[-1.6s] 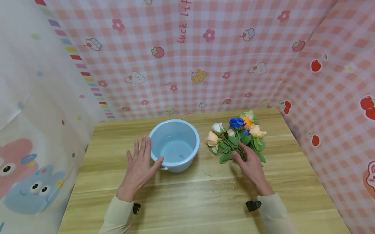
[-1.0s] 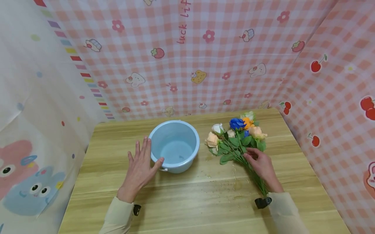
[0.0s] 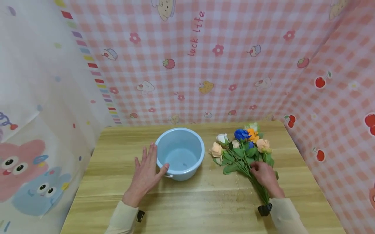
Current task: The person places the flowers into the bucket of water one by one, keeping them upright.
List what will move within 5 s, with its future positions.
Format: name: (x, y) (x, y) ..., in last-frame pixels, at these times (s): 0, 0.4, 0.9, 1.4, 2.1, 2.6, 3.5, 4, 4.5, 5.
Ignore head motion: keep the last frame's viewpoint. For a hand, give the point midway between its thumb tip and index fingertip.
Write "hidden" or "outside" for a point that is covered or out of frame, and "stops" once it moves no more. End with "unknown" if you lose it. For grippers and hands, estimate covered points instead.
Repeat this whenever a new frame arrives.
blue rose: (242, 135) (246, 130) (262, 116) (265, 107) (254, 89) (233, 78) (197, 68) (183, 92) (171, 105) (172, 109)
right hand: (247, 166) (249, 163) (254, 152) (251, 144) (237, 134) (222, 128) (189, 122) (180, 135) (175, 144) (175, 145)

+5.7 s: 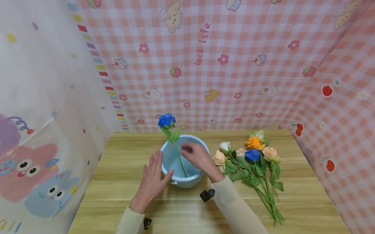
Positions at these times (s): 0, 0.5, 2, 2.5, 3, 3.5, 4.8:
peach rose: (270, 154) (270, 154) (270, 154) (270, 154) (270, 154) (270, 153) (299, 132)
right hand: (180, 147) (205, 148) (284, 168) (278, 180) (271, 184) (268, 185) (275, 171)

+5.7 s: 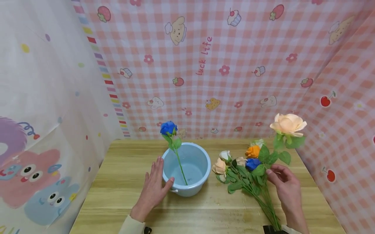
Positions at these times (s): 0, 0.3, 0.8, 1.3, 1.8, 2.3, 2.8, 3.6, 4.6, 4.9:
peach rose: (288, 124) (282, 120) (266, 112) (251, 105) (237, 99) (225, 97) (210, 102) (195, 115) (178, 121) (174, 123)
right hand: (263, 165) (258, 162) (246, 158) (233, 152) (221, 149) (212, 146) (201, 148) (191, 154) (184, 159) (183, 160)

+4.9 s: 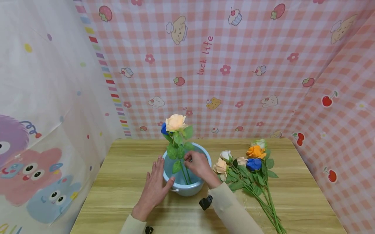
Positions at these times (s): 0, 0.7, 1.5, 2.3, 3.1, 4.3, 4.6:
peach rose: (175, 123) (173, 128) (175, 132) stops
right hand: (184, 160) (182, 161) (188, 154) (214, 156) (243, 159) (272, 170) (270, 175)

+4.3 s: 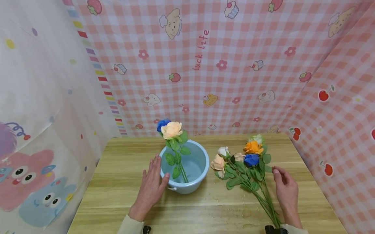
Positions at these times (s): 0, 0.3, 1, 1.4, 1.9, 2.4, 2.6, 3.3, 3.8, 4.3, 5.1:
orange rose: (253, 148) (253, 148) (253, 148) (253, 148) (253, 148) (253, 147) (253, 146) (263, 137) (267, 130) (268, 124) (256, 118)
right hand: (269, 165) (267, 171) (263, 177) (262, 179) (262, 181) (263, 181) (264, 180) (269, 176) (270, 172) (270, 168) (260, 163)

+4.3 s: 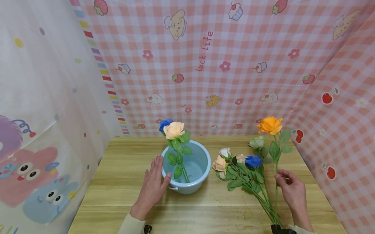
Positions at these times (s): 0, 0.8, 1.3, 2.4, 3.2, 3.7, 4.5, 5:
orange rose: (270, 125) (259, 120) (247, 116) (225, 100) (211, 88) (205, 84) (195, 91) (192, 103)
right hand: (272, 170) (262, 165) (252, 161) (231, 151) (216, 144) (207, 140) (198, 141) (194, 148)

